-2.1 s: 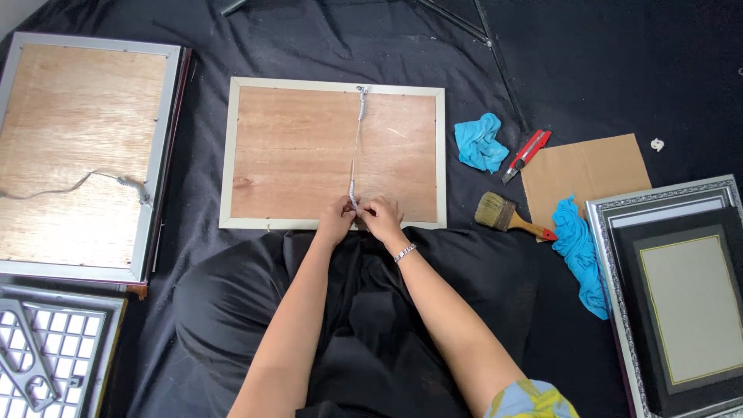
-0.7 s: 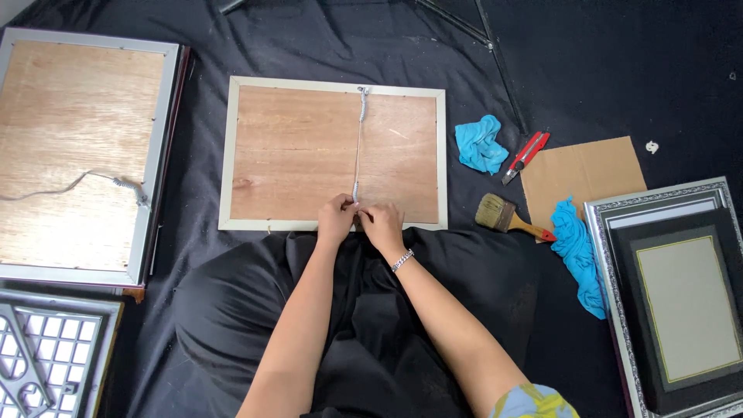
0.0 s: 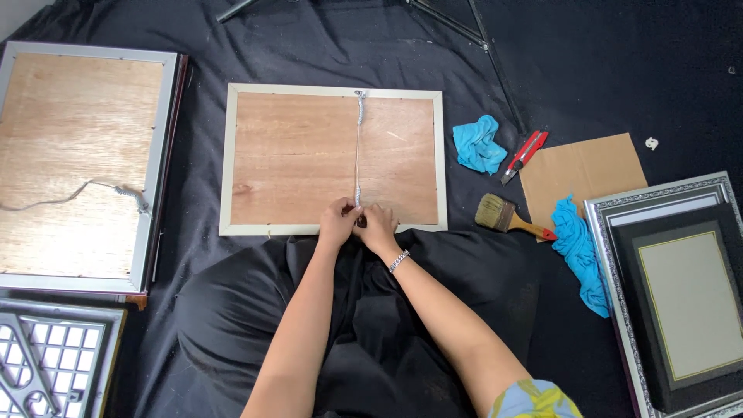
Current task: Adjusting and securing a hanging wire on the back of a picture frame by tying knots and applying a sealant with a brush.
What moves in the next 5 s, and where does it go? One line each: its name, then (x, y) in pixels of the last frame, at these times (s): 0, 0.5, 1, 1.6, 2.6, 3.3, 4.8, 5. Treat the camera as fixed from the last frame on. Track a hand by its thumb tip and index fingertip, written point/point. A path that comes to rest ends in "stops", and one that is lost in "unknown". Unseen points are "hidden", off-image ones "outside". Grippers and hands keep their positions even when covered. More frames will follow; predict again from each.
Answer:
left hand: (362, 210)/(359, 207) (360, 209)/(355, 207) (359, 214)/(358, 211) (363, 218)/(361, 214) (362, 217)/(359, 213) (360, 214)/(356, 213) (353, 197)/(349, 193) (375, 191)/(360, 188)
right hand: (350, 224)/(361, 222) (358, 214)/(364, 218) (367, 210)/(365, 209) (366, 208)/(370, 211) (363, 216)/(364, 213) stops

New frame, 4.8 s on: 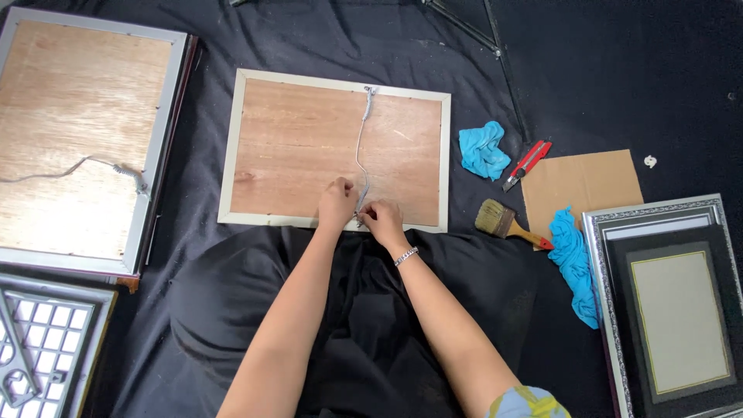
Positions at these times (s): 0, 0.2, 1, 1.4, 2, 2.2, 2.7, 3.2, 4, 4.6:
gray hanging wire: (358, 153) (357, 154) (351, 155) (348, 154) (346, 146) (344, 146) (339, 152) (337, 149) (330, 158) (322, 181)
left hand: (353, 193)/(349, 190) (375, 189)/(360, 185) (357, 175)/(356, 171) (350, 173)/(352, 171) (349, 168)/(353, 169) (346, 164)/(350, 165) (341, 181)/(340, 179) (358, 210)/(355, 211) (348, 201)/(346, 199) (222, 199)/(214, 201)
right hand: (361, 215)/(363, 215) (362, 217)/(365, 217) (354, 177)/(354, 176) (346, 181)/(348, 180) (350, 182)/(349, 180) (350, 187)/(349, 185) (364, 186)/(364, 187) (366, 205)/(361, 200) (362, 207)/(362, 190) (519, 231)/(521, 228)

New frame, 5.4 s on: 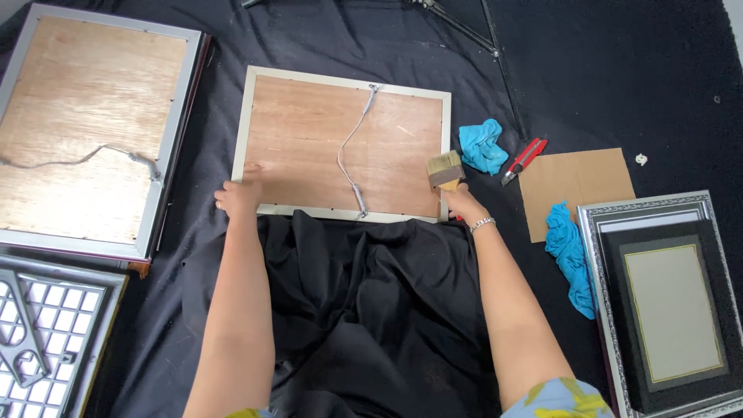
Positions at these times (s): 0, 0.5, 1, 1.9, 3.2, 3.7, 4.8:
paintbrush with red-tipped wooden handle: (449, 180) (452, 173) (440, 169) (264, 170) (249, 117) (457, 115) (342, 67)
left hand: (254, 183)/(233, 186) (294, 186)/(294, 181) (323, 214)/(320, 211) (212, 153)/(217, 152) (234, 142)/(239, 152) (284, 162)/(271, 150) (288, 169)/(270, 149)
right hand: (444, 191)/(457, 188) (458, 191)/(460, 187) (452, 170)/(465, 159) (271, 166)/(276, 161) (251, 112)/(257, 110) (465, 99)/(472, 101) (349, 57)/(354, 57)

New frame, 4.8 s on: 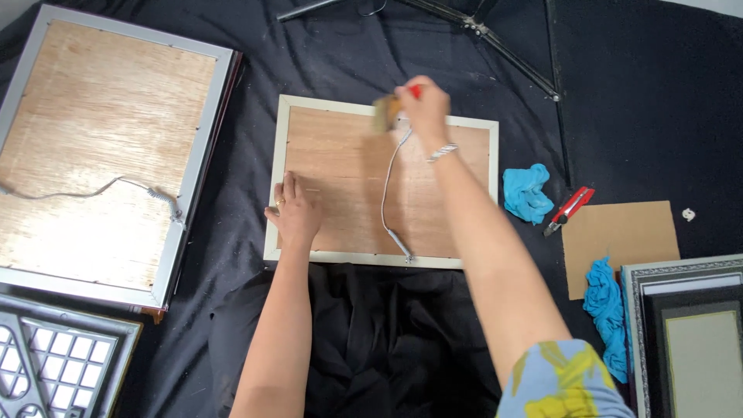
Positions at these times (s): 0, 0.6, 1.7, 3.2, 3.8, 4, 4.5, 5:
paintbrush with red-tipped wooden handle: (395, 106) (447, 110) (540, 167) (470, 200) (322, 204) (416, 212) (447, 212) (302, 233)
left hand: (316, 203)/(296, 179) (317, 202)/(297, 179) (317, 199)/(301, 179) (256, 168)/(261, 166) (230, 172)/(248, 161) (235, 169)/(253, 163) (232, 169)/(254, 161) (224, 172)/(249, 160)
right hand: (400, 91)/(405, 90) (442, 104)/(452, 106) (534, 159)/(542, 165) (465, 193)/(470, 194) (334, 192)/(335, 189) (432, 196)/(435, 192) (443, 207)/(448, 209) (307, 223)/(309, 221)

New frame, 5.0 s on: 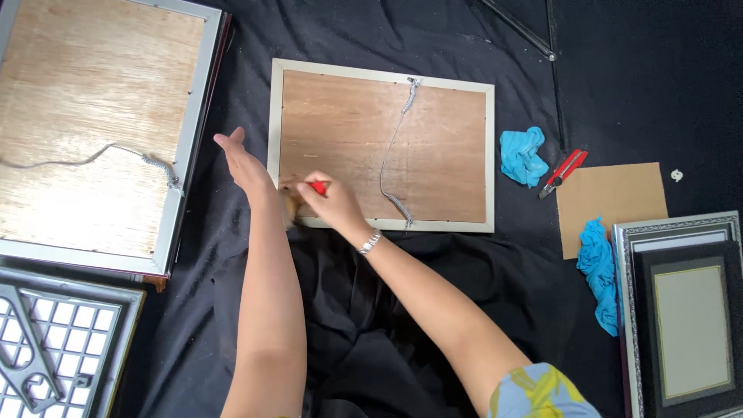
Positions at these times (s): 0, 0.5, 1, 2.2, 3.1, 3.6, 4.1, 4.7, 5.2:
paintbrush with red-tipped wooden handle: (296, 200) (498, 210) (511, 202) (484, 83) (455, 180) (442, 104) (437, 206) (382, 156) (376, 100)
left hand: (214, 137)/(239, 128) (228, 133)/(249, 133) (248, 134)/(260, 145) (346, 222)/(325, 169) (348, 216)/(327, 163) (351, 216)/(328, 165) (350, 215)/(329, 164) (350, 216)/(329, 167) (351, 206)/(329, 165)
right hand: (301, 189)/(303, 188) (504, 195)/(509, 195) (517, 188)/(521, 191) (484, 98)/(488, 89) (463, 176)/(467, 174) (430, 124)/(433, 116) (429, 221)/(437, 215) (382, 150)/(384, 144) (363, 118)/(359, 105)

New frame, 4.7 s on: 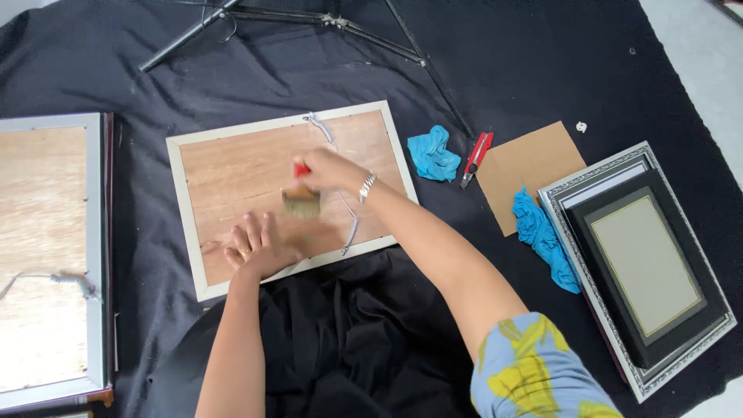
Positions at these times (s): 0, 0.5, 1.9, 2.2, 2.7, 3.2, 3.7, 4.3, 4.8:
paintbrush with red-tipped wooden handle: (302, 194) (284, 143) (276, 137) (254, 227) (268, 226) (278, 122) (223, 268) (188, 107) (186, 224)
left hand: (299, 257)/(266, 215) (298, 246)/(267, 213) (189, 229)/(191, 228) (186, 227)/(188, 224) (183, 227)/(185, 223) (188, 230)/(189, 228) (178, 222)/(178, 222) (177, 223)/(178, 219) (168, 227)/(168, 224)
right hand: (299, 188)/(301, 181) (278, 162)/(270, 152) (270, 158)/(261, 150) (232, 251)/(237, 244) (269, 211)/(270, 216) (276, 133)/(274, 123) (219, 284)/(222, 272) (186, 119)/(188, 111) (175, 223)/(177, 214)

